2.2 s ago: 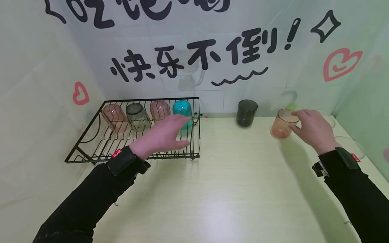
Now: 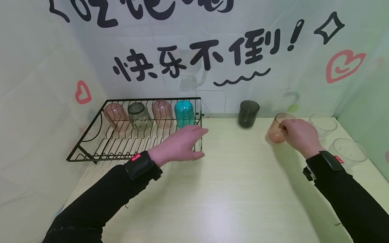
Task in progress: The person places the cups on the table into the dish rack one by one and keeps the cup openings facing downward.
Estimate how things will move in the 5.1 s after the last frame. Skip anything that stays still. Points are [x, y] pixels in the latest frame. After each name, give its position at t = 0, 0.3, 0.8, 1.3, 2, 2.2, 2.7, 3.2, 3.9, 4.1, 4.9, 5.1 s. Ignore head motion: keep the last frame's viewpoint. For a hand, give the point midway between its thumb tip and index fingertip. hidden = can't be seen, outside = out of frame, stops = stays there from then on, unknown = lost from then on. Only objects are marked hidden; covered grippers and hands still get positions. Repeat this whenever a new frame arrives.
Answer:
peach-pink translucent cup: [279, 128] [274, 128] [263, 127] [257, 127] [246, 128] [244, 128] [238, 128] [235, 129] [232, 128] [230, 129] [228, 131] [225, 131]
left hand: [203, 142] [203, 141] [203, 140] [205, 140] [211, 138] [212, 139] [215, 136] [219, 136] [222, 130] [221, 130] [219, 132] [218, 133]
right hand: [277, 129] [270, 129] [263, 130] [260, 129] [252, 129] [251, 129] [249, 131] [246, 132] [242, 133] [240, 135] stops

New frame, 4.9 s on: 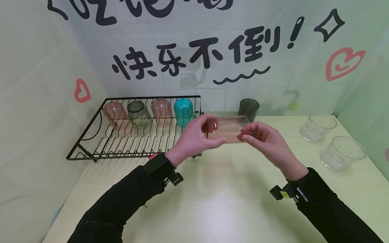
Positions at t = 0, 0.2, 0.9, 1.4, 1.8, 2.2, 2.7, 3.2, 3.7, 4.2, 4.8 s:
peach-pink translucent cup: [227, 130] [225, 130] [210, 130] [196, 128] [183, 126] [168, 126] [150, 125] [134, 124] [118, 126] [111, 131] [103, 136]
left hand: [219, 130] [217, 131] [201, 130] [189, 129] [177, 127] [163, 126] [147, 127] [132, 128] [118, 131] [111, 134] [102, 136]
right hand: [238, 135] [240, 136] [240, 148] [245, 151] [252, 151] [256, 151] unknown

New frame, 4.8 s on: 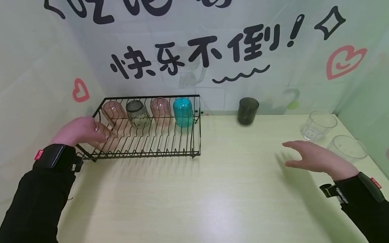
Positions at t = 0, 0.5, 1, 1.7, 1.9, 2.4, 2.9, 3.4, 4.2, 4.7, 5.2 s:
peach-pink translucent cup: [101, 136] [98, 139] [97, 139] [95, 140] [96, 140] [88, 139] stops
left hand: [100, 136] [100, 138] [100, 137] [100, 136] [99, 135] [97, 134] [94, 131] [98, 125] [118, 126] [126, 128] [129, 129]
right hand: [278, 154] [281, 154] [283, 153] [284, 154] [285, 154] [291, 151] [305, 149] [318, 149] [331, 149] [330, 153] [331, 155]

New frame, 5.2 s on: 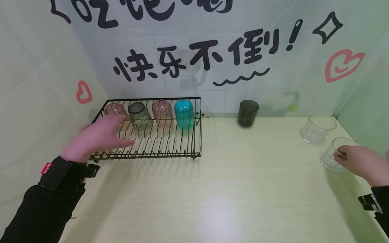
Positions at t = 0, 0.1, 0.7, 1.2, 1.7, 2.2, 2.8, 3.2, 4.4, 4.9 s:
clear faceted glass: [339, 155] [339, 155] [333, 153] [318, 150] [298, 151] [280, 148] [263, 147] [250, 145] [236, 140] [230, 139]
left hand: [131, 130] [133, 130] [141, 130] [149, 131] [157, 132] [171, 131] [188, 132] [197, 136] [217, 144] [223, 145]
right hand: [330, 157] [330, 156] [330, 151] [310, 152] [293, 152] [278, 151] [263, 150] [252, 149] [240, 148] [237, 148]

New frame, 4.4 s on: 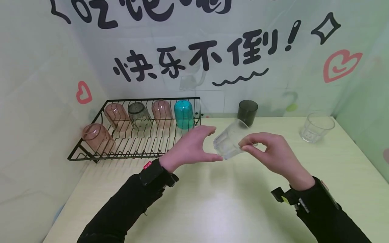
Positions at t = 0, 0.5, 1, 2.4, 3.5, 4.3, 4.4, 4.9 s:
clear faceted glass: [232, 140] [227, 139] [229, 136] [216, 135] [192, 133] [167, 127] [164, 126] [151, 125]
left hand: [216, 144] [222, 145] [221, 141] [206, 131] [185, 129] [162, 123] [159, 122] [147, 121]
right hand: [238, 148] [235, 148] [237, 144] [238, 148] [252, 159] [263, 159] [266, 159] [274, 159]

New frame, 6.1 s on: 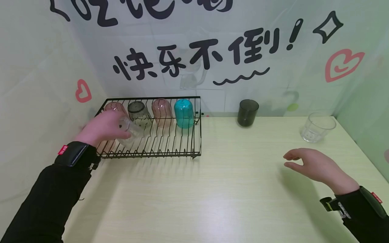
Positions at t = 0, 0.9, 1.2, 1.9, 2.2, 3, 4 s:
left hand: [129, 129] [126, 135] [126, 135] [129, 130] [128, 128] [130, 124] [152, 127]
right hand: [278, 161] [277, 161] [277, 162] [277, 163] [278, 162] [289, 151] [306, 135]

